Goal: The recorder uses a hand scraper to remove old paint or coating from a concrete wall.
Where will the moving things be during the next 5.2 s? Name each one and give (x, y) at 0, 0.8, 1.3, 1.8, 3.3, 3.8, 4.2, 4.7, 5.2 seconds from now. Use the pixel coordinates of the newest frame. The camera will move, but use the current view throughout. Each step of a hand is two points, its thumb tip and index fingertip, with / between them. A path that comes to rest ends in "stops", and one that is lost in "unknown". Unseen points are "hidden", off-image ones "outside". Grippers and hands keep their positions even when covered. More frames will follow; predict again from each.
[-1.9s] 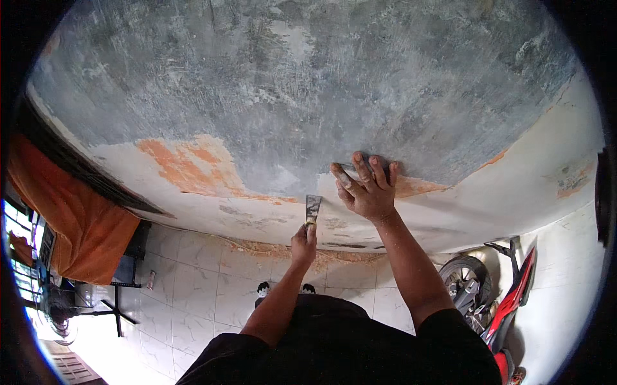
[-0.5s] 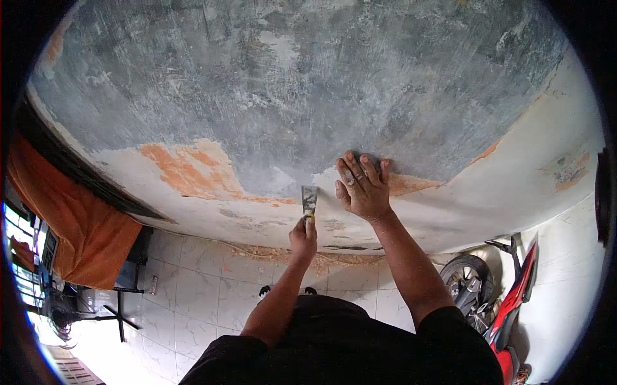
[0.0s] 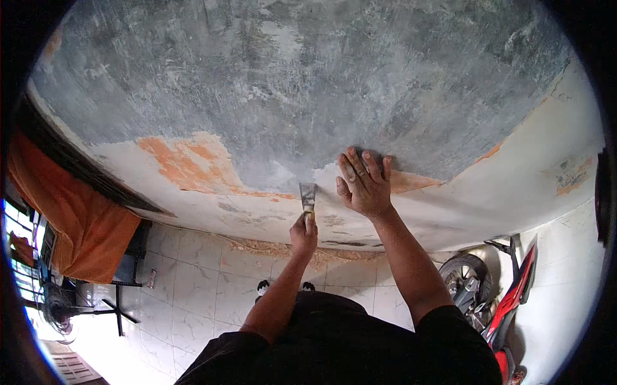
metal paint scraper: (308, 201) (309, 196) (308, 202) (309, 203) (309, 196) (318, 185) (313, 179) (306, 198) (305, 201)
left hand: (310, 218)/(314, 227) (311, 210)/(314, 221) (309, 214)/(312, 225) (312, 217)/(313, 223) (312, 213)/(313, 218) (316, 207)/(318, 220) (314, 201)/(318, 216) (309, 211)/(312, 219) (308, 214)/(311, 226)
right hand: (341, 181)/(341, 159) (342, 182)/(339, 159) (342, 187)/(340, 160) (343, 189)/(341, 160) (340, 186)/(337, 163) (342, 191)/(344, 164) (346, 194)/(346, 167) (344, 197)/(342, 170) (342, 197)/(340, 171)

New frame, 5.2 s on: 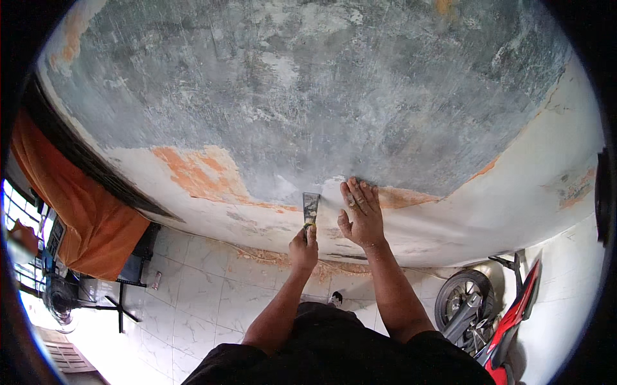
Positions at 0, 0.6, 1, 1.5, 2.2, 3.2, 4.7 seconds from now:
metal paint scraper: (310, 212) (318, 189) (315, 200) (316, 214) (313, 226) (322, 219) (320, 223)
left hand: (312, 224)/(314, 236) (317, 209)/(321, 225) (315, 217)/(318, 230) (315, 230)/(316, 242) (314, 237)/(316, 244) (321, 233)/(319, 236) (319, 235)/(320, 240)

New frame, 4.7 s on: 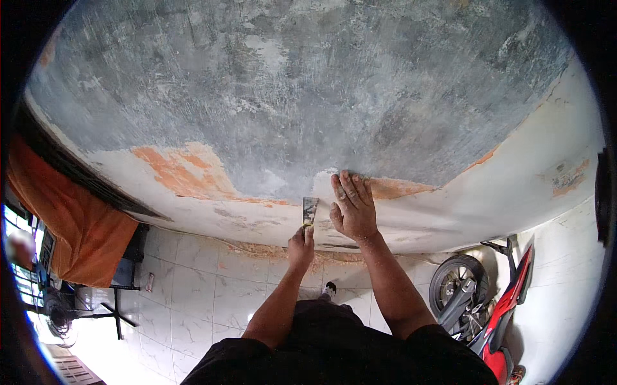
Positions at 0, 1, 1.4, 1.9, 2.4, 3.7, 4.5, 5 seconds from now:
metal paint scraper: (308, 215) (307, 219) (310, 217) (315, 203) (308, 220) (311, 207) (305, 224) (305, 220)

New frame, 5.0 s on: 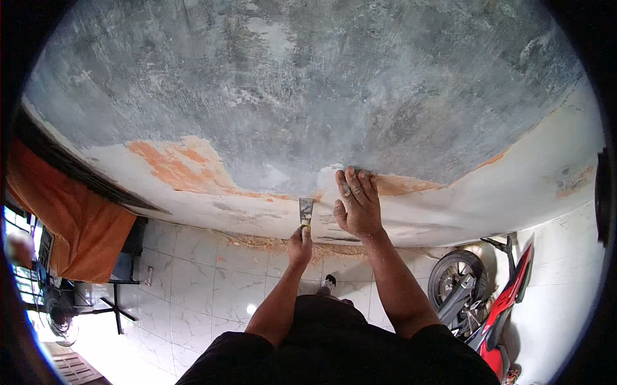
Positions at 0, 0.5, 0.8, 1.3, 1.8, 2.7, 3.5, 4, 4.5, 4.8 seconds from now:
metal paint scraper: (306, 215) (314, 197) (310, 205) (309, 217) (310, 211) (312, 206) (295, 210) (294, 214) (295, 211) (290, 202)
left hand: (307, 227)/(310, 231) (313, 211)/(318, 221) (310, 218)/(313, 227) (310, 233)/(312, 238) (312, 221)/(308, 226) (311, 218)/(313, 229) (296, 219)/(301, 229) (294, 229)/(300, 237) (296, 221)/(300, 226) (291, 214)/(294, 224)

